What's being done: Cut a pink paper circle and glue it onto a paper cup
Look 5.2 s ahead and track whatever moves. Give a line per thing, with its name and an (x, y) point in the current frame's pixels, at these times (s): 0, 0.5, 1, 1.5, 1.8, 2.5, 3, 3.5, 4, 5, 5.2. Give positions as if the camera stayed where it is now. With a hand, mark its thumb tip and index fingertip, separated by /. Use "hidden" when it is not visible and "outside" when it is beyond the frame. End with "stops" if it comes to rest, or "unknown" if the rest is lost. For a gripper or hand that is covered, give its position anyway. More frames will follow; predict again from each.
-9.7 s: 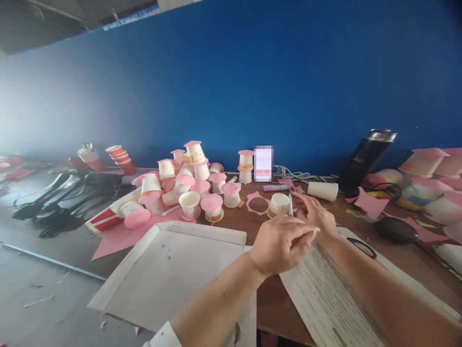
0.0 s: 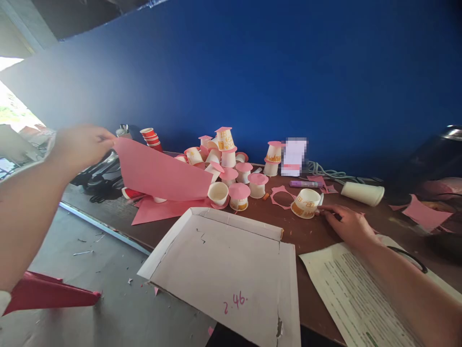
pink paper sheet: (160, 175) (196, 183) (264, 197) (306, 202) (341, 226) (351, 172) (322, 214) (343, 215) (343, 215) (343, 209) (338, 208)
white paper cup with yellow print: (306, 203) (306, 203) (306, 203) (307, 202) (313, 201) (380, 195) (422, 184) (323, 201) (314, 207) (293, 215) (292, 216)
right hand: (324, 211)/(318, 208) (331, 208)/(323, 203) (332, 208)/(332, 193) (304, 212)/(321, 185) (315, 207)/(322, 190) (367, 195)/(400, 186) (406, 185)/(449, 175) (319, 210)/(338, 186) (309, 214)/(324, 191) (293, 228)/(302, 197) (289, 228)/(297, 199)

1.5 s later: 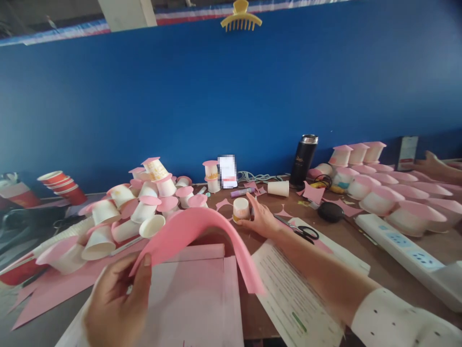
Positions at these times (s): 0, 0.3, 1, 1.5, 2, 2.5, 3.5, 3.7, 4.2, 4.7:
pink paper sheet: (202, 224) (230, 235) (236, 186) (242, 221) (255, 217) (255, 217) (254, 211) stops
white paper cup with yellow print: (241, 210) (246, 207) (283, 189) (295, 178) (247, 207) (243, 214) (227, 228) (227, 229) (228, 231) (228, 233)
left hand: (146, 258)/(140, 254) (161, 254)/(155, 251) (198, 168)/(195, 167) (196, 256)/(204, 251) (208, 246)/(214, 225) (174, 267)/(181, 254) (209, 234)/(221, 227) (207, 232)/(219, 223) (212, 236)/(226, 230) (213, 238)/(226, 231)
right hand: (239, 220)/(246, 192) (246, 213)/(249, 196) (275, 192)/(291, 180) (287, 180)/(305, 168) (244, 216)/(253, 192) (239, 222)/(247, 198) (228, 240)/(231, 208) (226, 241)/(228, 211) (228, 241)/(229, 212) (229, 240)/(234, 207)

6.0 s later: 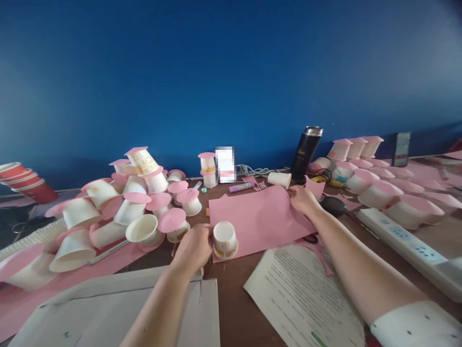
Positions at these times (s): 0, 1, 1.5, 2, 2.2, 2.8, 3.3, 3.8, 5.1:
white pen: hidden (299, 172) (254, 189) (255, 191) (250, 195) (245, 201) (233, 219) (242, 221) (250, 240)
pink paper sheet: (260, 220) (262, 211) (256, 218) stops
left hand: (210, 238)/(220, 238) (212, 239)/(219, 242) (210, 239)/(219, 240) (197, 225)/(211, 210) (207, 222)/(214, 205) (234, 237)/(227, 207) (213, 226)/(210, 206) (216, 228)/(217, 226) (234, 238)/(229, 220)
right hand: (291, 197)/(286, 190) (304, 175)/(304, 173) (257, 199)/(255, 204) (256, 203)/(256, 207) (254, 208)/(251, 206) (249, 213)/(246, 212) (247, 225)/(237, 213) (247, 224)/(243, 217) (239, 247)/(239, 249)

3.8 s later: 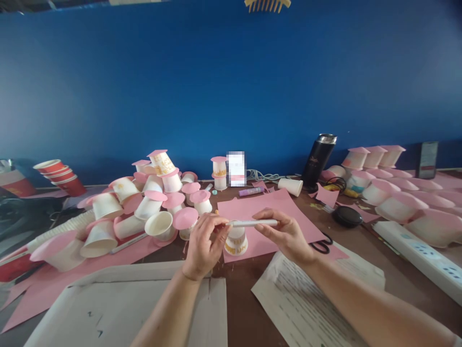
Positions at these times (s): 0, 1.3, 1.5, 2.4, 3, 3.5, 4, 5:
white pen: (253, 223) (259, 242) (258, 246) (263, 230) (261, 223) (257, 224) (261, 218) (262, 250)
left hand: (228, 228)/(229, 226) (244, 239)/(239, 222) (244, 239)/(239, 222) (242, 240)/(239, 222) (240, 240)/(239, 221) (241, 240)/(240, 223) (241, 240)/(239, 222) (244, 240)/(240, 223)
right hand: (257, 226)/(254, 219) (249, 248)/(249, 250) (248, 252)/(245, 252) (253, 235)/(254, 239) (251, 226)/(251, 230) (246, 226)/(245, 227) (249, 219)/(248, 222) (255, 258)/(247, 258)

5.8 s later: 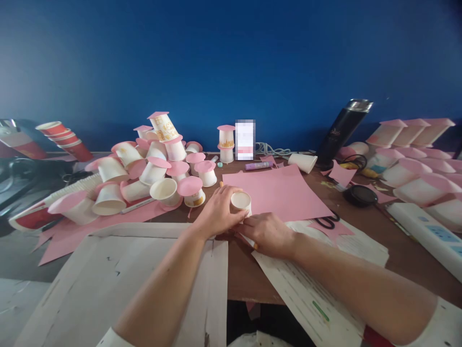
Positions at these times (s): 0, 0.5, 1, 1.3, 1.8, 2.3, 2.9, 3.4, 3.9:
white pen: (247, 240) (262, 227) (257, 180) (241, 176) (238, 179) (246, 182) (257, 185) (265, 189) (280, 182)
white paper cup with yellow print: (240, 205) (240, 205) (241, 206) (241, 208) (241, 207) (242, 207) (242, 208) (241, 208) (228, 176)
left hand: (244, 210)/(244, 193) (245, 209)/(244, 194) (247, 210)/(244, 193) (245, 210)/(244, 192) (246, 210)/(242, 192) (246, 211)/(243, 192) (248, 211)/(244, 193) (247, 211)/(243, 193) (228, 186)/(213, 167)
right hand: (245, 236)/(232, 228) (251, 230)/(245, 229) (251, 183)/(255, 187) (234, 183)/(240, 186) (233, 195)/(238, 193) unknown

